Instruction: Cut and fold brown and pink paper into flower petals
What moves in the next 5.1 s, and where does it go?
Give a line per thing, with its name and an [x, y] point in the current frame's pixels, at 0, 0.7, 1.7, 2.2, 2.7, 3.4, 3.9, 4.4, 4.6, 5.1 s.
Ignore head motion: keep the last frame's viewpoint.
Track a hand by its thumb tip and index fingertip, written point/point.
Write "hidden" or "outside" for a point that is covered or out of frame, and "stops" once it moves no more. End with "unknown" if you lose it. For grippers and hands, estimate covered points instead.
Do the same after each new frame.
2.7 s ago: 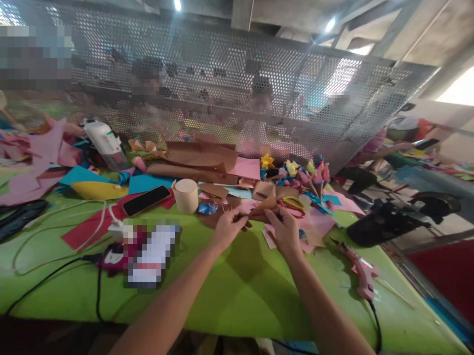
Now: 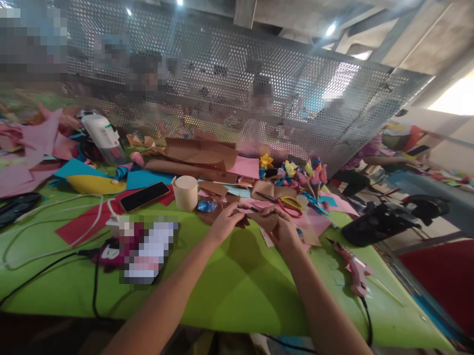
small brown paper piece: [261, 218] [254, 210] [257, 219] [256, 233] [263, 218] [257, 222] [252, 215] [238, 203] stops
left hand: [246, 213]/[251, 210] [255, 218]/[255, 212] [256, 231]/[257, 222] [259, 245]/[258, 241] [252, 223]/[257, 209] [254, 229]/[258, 215] [255, 222]/[255, 215] [246, 204]/[249, 210] [246, 206]/[251, 209] [246, 204]/[249, 214]
right hand: [267, 219]/[265, 217] [257, 215]/[259, 211] [270, 211]/[265, 209] [262, 229]/[259, 228] [270, 221]/[263, 211] [263, 223]/[255, 217] [266, 210]/[258, 207] [244, 222]/[243, 219] [246, 221]/[244, 220] [249, 219]/[244, 223]

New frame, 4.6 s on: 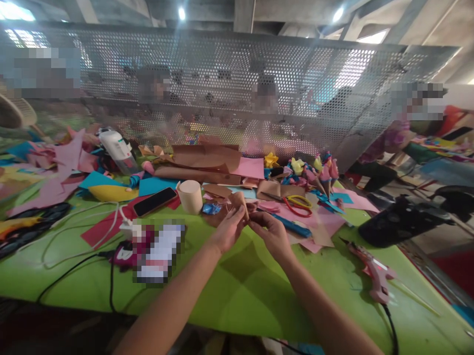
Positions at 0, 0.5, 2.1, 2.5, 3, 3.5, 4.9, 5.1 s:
small brown paper piece: [240, 205] [240, 205] [244, 207] [252, 213] [255, 218] [255, 219] [263, 209] [262, 208]
left hand: [246, 207]/[253, 210] [246, 205]/[251, 215] [245, 206]/[253, 218] [255, 211]/[253, 227] [256, 211]/[251, 228] [256, 212]/[255, 227] [252, 213]/[254, 209] [251, 211]/[254, 207]
right hand: [248, 222]/[246, 221] [250, 221]/[247, 224] [246, 229]/[246, 233] [259, 215]/[258, 203] [260, 217]/[264, 213] [260, 219]/[263, 210] [267, 210]/[264, 210] [267, 210]/[265, 209]

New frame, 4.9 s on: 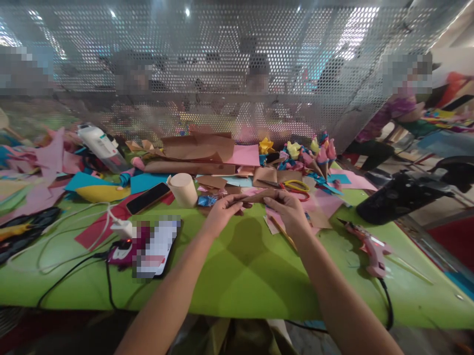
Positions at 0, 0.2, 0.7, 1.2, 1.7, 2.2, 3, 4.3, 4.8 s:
left hand: [247, 203]/[249, 198] [245, 200]/[248, 196] [240, 200]/[244, 197] [241, 200]/[242, 192] [240, 202]/[246, 194] [245, 204]/[249, 199] [244, 199]/[248, 202] [241, 198]/[236, 201] [243, 202]/[239, 202]

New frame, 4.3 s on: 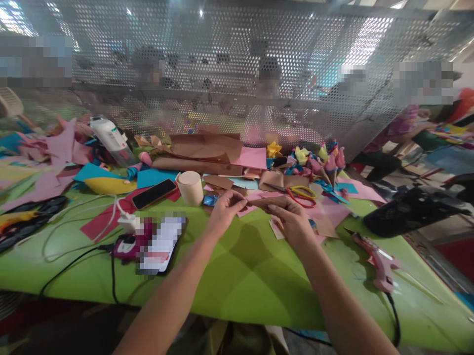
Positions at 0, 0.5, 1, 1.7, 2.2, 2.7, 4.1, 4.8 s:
left hand: [250, 200]/[243, 202] [251, 204]/[247, 203] [256, 207]/[258, 210] [254, 204]/[256, 207] [249, 197]/[248, 209] [250, 199]/[248, 208] [248, 198]/[244, 203] [252, 202]/[259, 202]

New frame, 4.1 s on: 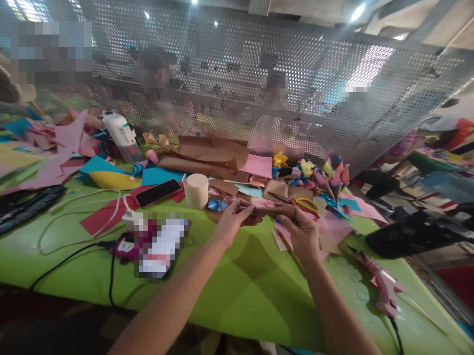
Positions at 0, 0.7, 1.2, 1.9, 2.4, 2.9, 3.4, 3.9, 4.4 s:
left hand: [257, 206]/[250, 210] [261, 210]/[265, 211] [257, 204]/[260, 211] [253, 200]/[261, 209] [262, 213]/[264, 226] [262, 216]/[264, 220] [260, 213]/[255, 223] [259, 213]/[255, 219] [256, 209]/[254, 215]
right hand: [277, 215]/[273, 210] [272, 219]/[264, 215] unknown

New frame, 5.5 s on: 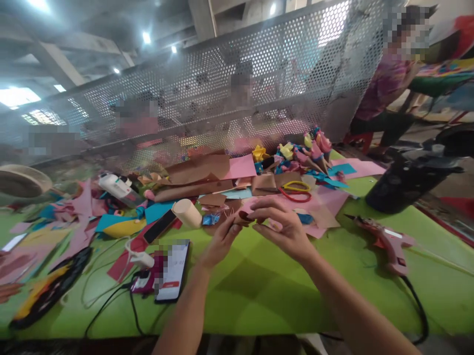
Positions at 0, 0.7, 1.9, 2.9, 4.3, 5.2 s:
left hand: [240, 225]/[246, 216] [245, 226]/[247, 224] [246, 230]/[251, 227] [242, 223]/[242, 215] [241, 217]/[242, 219] [245, 221]/[249, 217]
right hand: [255, 225]/[249, 220] [248, 223]/[243, 224] [248, 223]/[244, 226] [260, 209]/[261, 215] [253, 221]/[257, 218] [254, 216]/[259, 219]

